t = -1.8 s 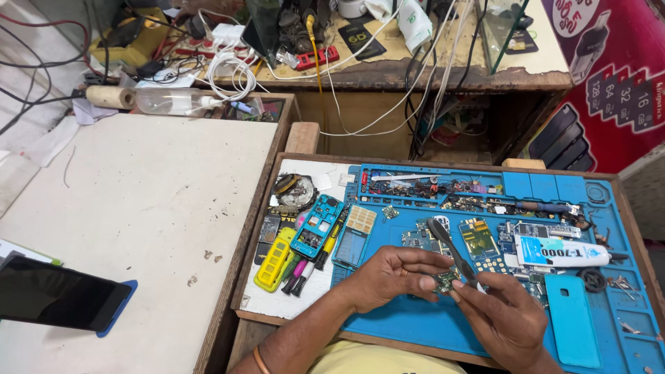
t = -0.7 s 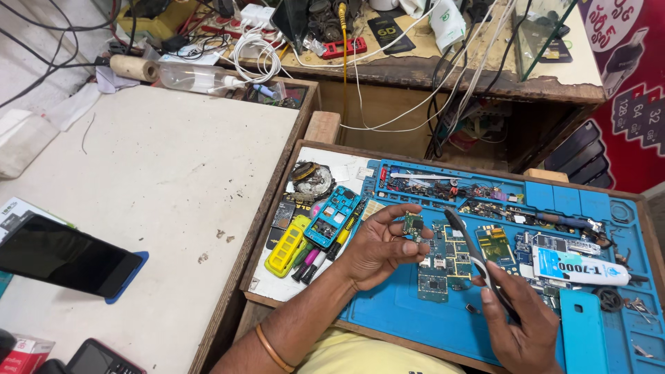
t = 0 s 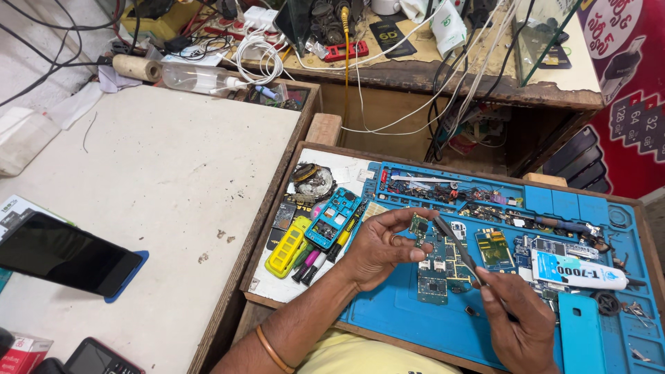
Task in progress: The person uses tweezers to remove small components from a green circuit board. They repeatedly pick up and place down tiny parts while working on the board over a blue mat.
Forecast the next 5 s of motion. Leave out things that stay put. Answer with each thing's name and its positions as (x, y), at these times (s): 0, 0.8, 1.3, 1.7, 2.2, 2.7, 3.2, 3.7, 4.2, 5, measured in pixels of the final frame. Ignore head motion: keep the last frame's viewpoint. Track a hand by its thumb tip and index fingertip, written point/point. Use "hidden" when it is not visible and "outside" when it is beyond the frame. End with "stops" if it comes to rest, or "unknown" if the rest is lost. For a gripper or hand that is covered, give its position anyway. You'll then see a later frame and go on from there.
black and white toothbrush: (473, 268) (475, 271) (456, 284) (457, 284) (448, 286) (454, 273) (479, 272) (488, 254) (490, 259) (497, 255)
small green circuit board: (419, 228) (424, 236) (422, 234) (424, 238) (414, 230) (420, 236) (428, 245) (460, 280) (446, 291) (447, 257)
left hand: (418, 256)/(426, 215) (410, 253)/(427, 217) (412, 257)/(421, 216) (414, 264)/(425, 222) (408, 258)/(414, 214) (413, 257)/(418, 215) (421, 268)/(431, 225) (453, 310)/(465, 265) (458, 309)/(474, 276) (447, 276)/(452, 239)
right hand: (484, 291)/(481, 266) (483, 292)/(483, 266) (470, 313)/(464, 288) (472, 312)/(466, 286) (461, 313)/(457, 288) (465, 302)/(463, 276) (487, 297)/(490, 272) (474, 290)/(470, 276) (473, 294)/(474, 283) (482, 288)/(481, 266)

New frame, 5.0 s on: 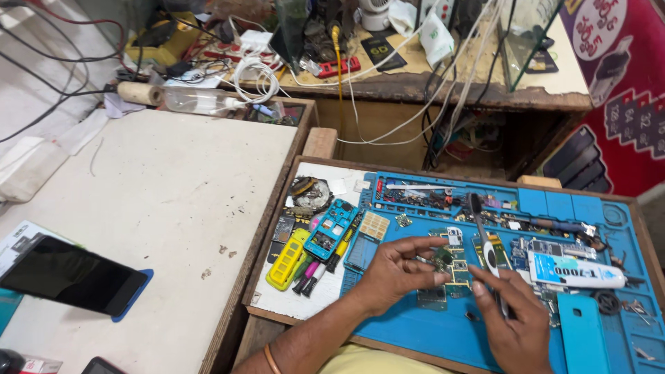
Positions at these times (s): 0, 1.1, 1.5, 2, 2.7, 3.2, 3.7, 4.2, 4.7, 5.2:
black and white toothbrush: (490, 257) (463, 267) (461, 267) (477, 260) (470, 264) (477, 261) (474, 260) (474, 265) (477, 268) (469, 269)
small green circuit board: (441, 260) (446, 288) (444, 290) (456, 283) (441, 288) (446, 291) (450, 281) (454, 294) (447, 288) (445, 293)
left hand: (441, 279)/(445, 242) (445, 295)/(449, 281) (439, 291)/(448, 281) (450, 302)/(454, 274) (450, 301)/(448, 278) (449, 304)/(449, 282) (449, 300)/(448, 276) (448, 315)/(452, 296) (448, 300)/(451, 294) (450, 312)/(436, 310)
right hand: (477, 290)/(476, 268) (457, 296)/(456, 291) (455, 297)/(455, 287) (476, 287)/(469, 285) (468, 295)/(464, 286) (471, 293)/(470, 288) (466, 301)/(462, 276) (453, 322)/(461, 280) (456, 312)/(463, 283) (448, 321)/(456, 279)

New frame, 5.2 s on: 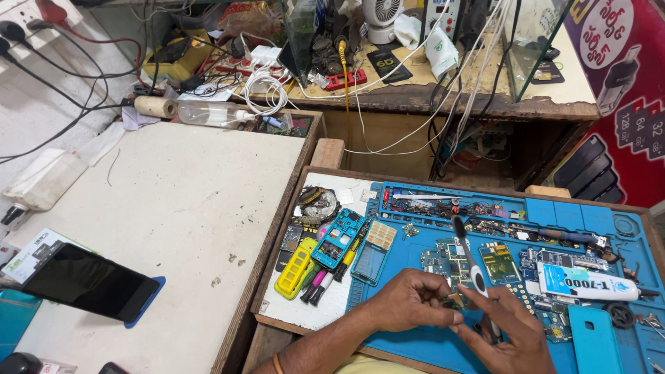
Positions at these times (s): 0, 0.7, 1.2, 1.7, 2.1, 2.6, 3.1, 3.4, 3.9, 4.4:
black and white toothbrush: (477, 277) (484, 274) (498, 270) (495, 272) (497, 266) (485, 268) (474, 275) (472, 275) (464, 283) (465, 284)
small green circuit board: (453, 301) (459, 301) (464, 299) (464, 301) (468, 290) (466, 293) (417, 246) (421, 239) (423, 243) (431, 254)
left hand: (458, 320)/(444, 318) (457, 314)/(452, 309) (456, 301)/(461, 293) (456, 306)/(464, 293) (460, 304)/(469, 279) (459, 299)/(458, 271) (426, 257)/(410, 239) (422, 252)/(412, 231) (420, 248)/(414, 234) (433, 271)/(433, 235)
right hand: (457, 329)/(464, 287) (459, 328)/(468, 281) (476, 313)/(478, 293) (475, 316)/(479, 301) (487, 300)/(485, 299) (484, 301)/(473, 297) (488, 302)/(487, 270) (482, 304)/(476, 279) (473, 307)/(473, 280) (473, 310)/(472, 283)

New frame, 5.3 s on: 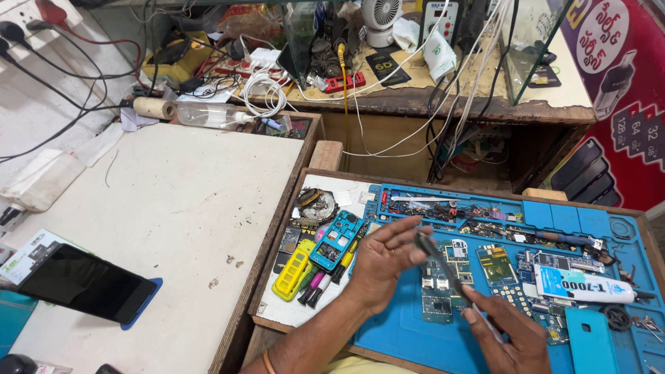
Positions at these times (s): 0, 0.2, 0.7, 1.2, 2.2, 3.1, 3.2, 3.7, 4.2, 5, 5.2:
small green circuit board: (424, 241) (428, 252) (429, 259) (423, 256) (413, 237) (427, 240) (417, 238) (419, 237) (424, 256) (425, 247) (412, 246)
left hand: (421, 257)/(418, 222) (424, 260)/(426, 236) (431, 278)/(428, 243) (423, 269)/(421, 239) (398, 236)/(412, 228) (416, 245)/(423, 230) (406, 239)/(415, 226) (417, 251)/(418, 224) (428, 273)/(422, 236) (403, 245)/(433, 238) (389, 237)/(426, 240)

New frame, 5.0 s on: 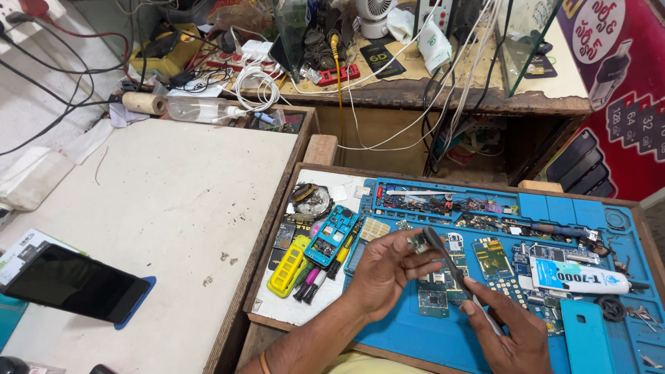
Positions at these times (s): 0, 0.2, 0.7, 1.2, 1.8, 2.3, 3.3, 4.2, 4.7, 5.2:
black and white toothbrush: (464, 283) (451, 289) (463, 282) (475, 271) (454, 284) (455, 287) (451, 291) (470, 278) (477, 274) (470, 280)
small green circuit board: (421, 242) (408, 241) (410, 243) (413, 240) (415, 240) (413, 257) (402, 247) (384, 217) (400, 223) (424, 245)
left hand: (398, 240)/(429, 233) (384, 233)/(422, 235) (385, 228)/(423, 243) (429, 265)/(418, 219) (425, 267)/(424, 218) (426, 289)/(425, 247) (418, 282)/(409, 243) (371, 213)/(393, 200) (388, 224)/(412, 208) (422, 270)/(426, 226)
right hand: (467, 309)/(470, 281) (459, 316)/(458, 288) (469, 308)/(470, 281) (485, 300)/(485, 271) (466, 313)/(460, 285) (469, 314)/(460, 284) (466, 320)/(454, 286) (482, 298)/(480, 279) (484, 296)/(485, 277) (480, 303)/(478, 279)

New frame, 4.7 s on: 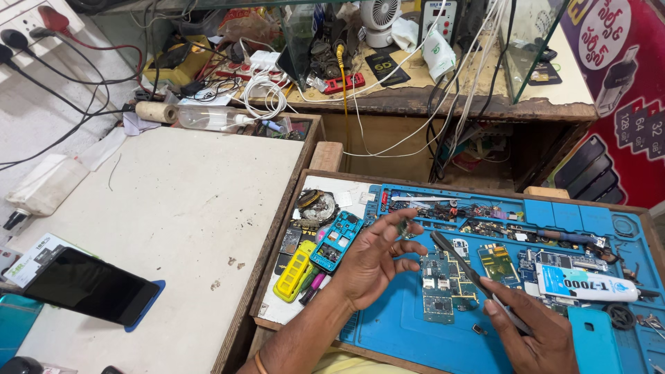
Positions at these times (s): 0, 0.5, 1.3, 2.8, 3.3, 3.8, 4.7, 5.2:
small green circuit board: (402, 229) (425, 250) (396, 235) (466, 291) (463, 295) (462, 292) (421, 248) (421, 252)
left hand: (389, 230)/(414, 214) (424, 275)/(428, 231) (374, 219)/(403, 233) (454, 292)/(457, 301) (452, 292)/(462, 288) (454, 299)/(472, 281) (413, 254)/(425, 232) (417, 257)/(430, 251)
right hand: (487, 302)/(488, 283) (483, 310)/(481, 285) (496, 311)/(490, 282) (480, 304)/(475, 291) (474, 314)/(474, 295) (473, 318)/(475, 296) (487, 308)/(488, 280) (484, 309)/(479, 286)

